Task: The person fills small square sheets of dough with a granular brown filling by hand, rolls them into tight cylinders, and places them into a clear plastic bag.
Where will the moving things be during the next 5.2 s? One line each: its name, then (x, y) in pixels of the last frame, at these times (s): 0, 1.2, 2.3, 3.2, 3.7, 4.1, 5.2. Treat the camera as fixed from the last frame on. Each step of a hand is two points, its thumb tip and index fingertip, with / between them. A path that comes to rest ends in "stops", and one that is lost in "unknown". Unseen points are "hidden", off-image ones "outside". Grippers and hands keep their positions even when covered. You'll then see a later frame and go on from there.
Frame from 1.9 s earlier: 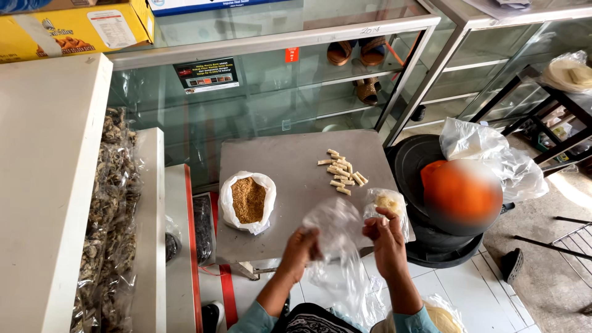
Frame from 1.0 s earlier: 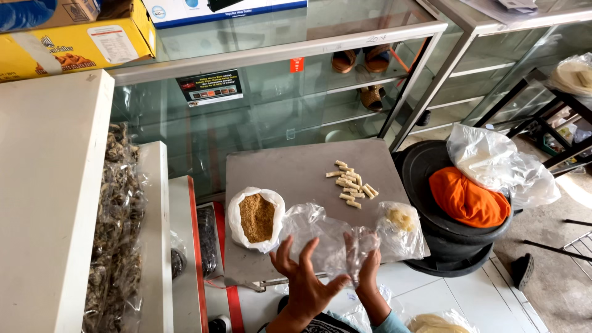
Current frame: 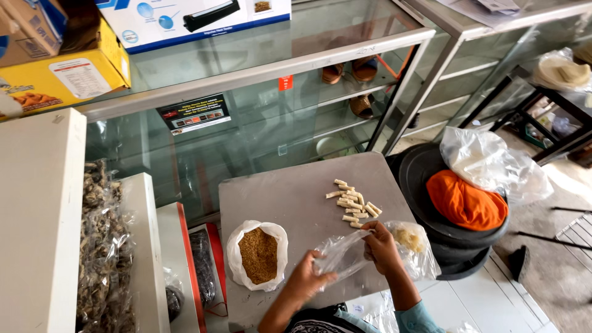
clear plastic bag: (340, 256) (305, 206) (298, 211) (297, 214) (303, 214) (303, 214) (301, 221)
bunch of small dough rolls: (352, 203) (350, 214) (357, 219) (373, 210) (348, 225) (342, 228) (303, 222)
left hand: (330, 273)/(324, 262) (297, 215)/(304, 217) (280, 219)/(285, 216) (285, 221)/(290, 218) (292, 222)/(299, 220) (296, 221)/(303, 217) (289, 231)/(293, 224)
right hand: (361, 235)/(360, 230) (335, 207)/(332, 192) (313, 219)/(312, 206) (328, 205)/(331, 188) (346, 243)/(337, 215) (345, 238)/(339, 220) (311, 209)/(306, 199)

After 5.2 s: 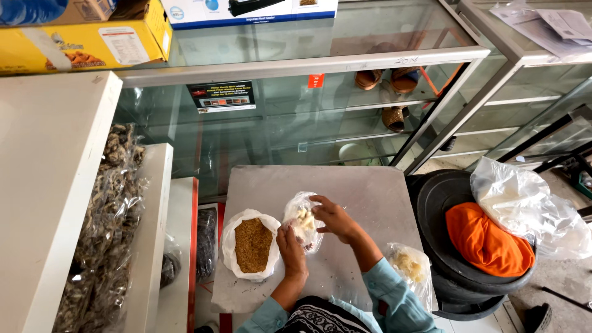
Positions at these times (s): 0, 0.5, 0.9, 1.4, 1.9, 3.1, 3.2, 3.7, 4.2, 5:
clear plastic bag: (303, 220) (299, 228) (296, 228) (303, 231) (306, 231) (307, 230) (309, 227) (339, 220) (383, 191) (393, 194)
bunch of small dough rolls: (304, 222) (296, 226) (296, 227) (300, 225) (301, 223) (304, 226) (309, 226) (332, 222) (378, 197) (393, 195)
dough wrapper with filling: hidden hidden hidden (320, 242) (330, 266) (339, 263) stops
left hand: (288, 227)/(294, 221) (275, 236)/(284, 234) (274, 237)/(282, 235) (288, 236)/(282, 228) (328, 275)/(329, 268) (329, 276)/(328, 266) (325, 267)/(323, 263) (319, 214)/(319, 217) (362, 171)/(361, 180) (378, 194)/(367, 175)
right hand: (314, 211)/(312, 200) (300, 234)/(301, 227) (301, 239)/(301, 225) (319, 244)/(320, 237) (335, 265)/(336, 258) (326, 218)/(324, 209) (332, 213)/(330, 208) (369, 208)/(369, 200) (408, 197)/(400, 189) (410, 208)/(414, 188)

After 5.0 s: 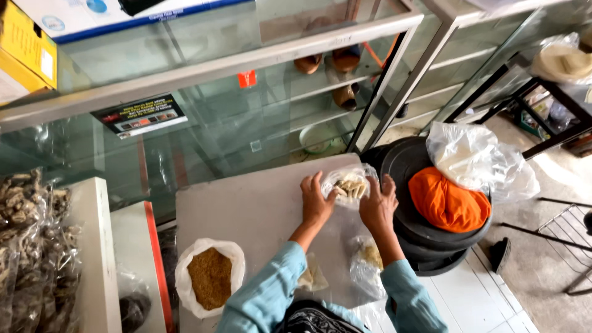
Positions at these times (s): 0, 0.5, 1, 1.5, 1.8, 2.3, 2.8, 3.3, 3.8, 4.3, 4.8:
dough wrapper with filling: (312, 276) (313, 272) (306, 268) (301, 266) (299, 265) (297, 263) (299, 261) (300, 265) stops
left hand: (335, 191)/(319, 172) (305, 287)/(304, 276) (296, 276)/(294, 275) (293, 280)/(291, 275) (294, 278)/(293, 271) (292, 276)/(292, 268) (295, 285)/(298, 273) stops
right hand: (368, 199)/(369, 178) (330, 287)/(335, 279) (321, 275)/(326, 271) (316, 270)/(319, 262) (318, 269)/(315, 261) (302, 276)/(301, 268) (301, 273)/(302, 267) (382, 266)/(388, 259) (381, 262)/(385, 261) (320, 262)/(307, 250) (310, 265)/(299, 246)

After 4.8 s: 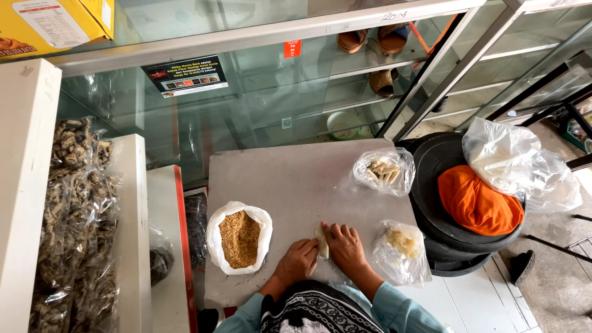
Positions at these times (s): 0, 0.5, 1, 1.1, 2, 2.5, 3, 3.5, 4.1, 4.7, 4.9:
dough wrapper with filling: (322, 242) (323, 239) (322, 235) (323, 234) (323, 230) (319, 229) (323, 228) (319, 229) (317, 224) (317, 218) (319, 226)
left hand: (316, 259)/(319, 246) (318, 258)/(320, 246) (317, 260)/(316, 247) (320, 254)/(317, 245) (320, 241)/(317, 236) (316, 235)/(312, 232) (319, 232)/(314, 232) (316, 230)/(313, 228) (313, 227)/(313, 224) (313, 216)/(310, 215) (305, 213)/(305, 213)
right hand: (333, 241)/(325, 222) (339, 243)/(331, 232) (330, 253)/(324, 245) (329, 248)/(326, 243) (325, 240)/(327, 237) (323, 241)/(322, 237) (327, 237)/(327, 231) (326, 231)/(326, 226) (330, 232)/(323, 222) (331, 233)/(326, 213) (332, 242)/(326, 222)

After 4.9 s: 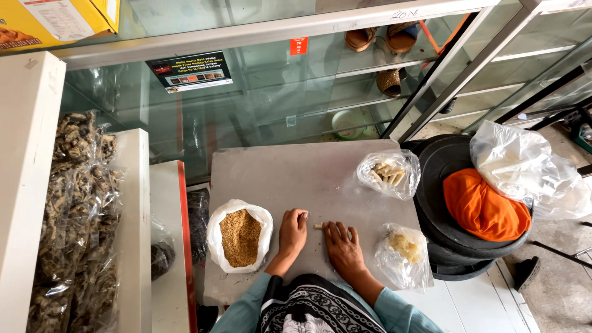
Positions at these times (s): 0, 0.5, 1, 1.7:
dough wrapper with filling: (320, 227) (317, 219) (317, 217) (389, 170)
left hand: (306, 213)/(305, 213) (307, 219)/(306, 215) (306, 220)/(306, 216) (306, 233)/(307, 228)
right hand: (333, 243)/(327, 222) (332, 231)/(324, 211) (320, 220)/(320, 213) (388, 174)/(392, 168)

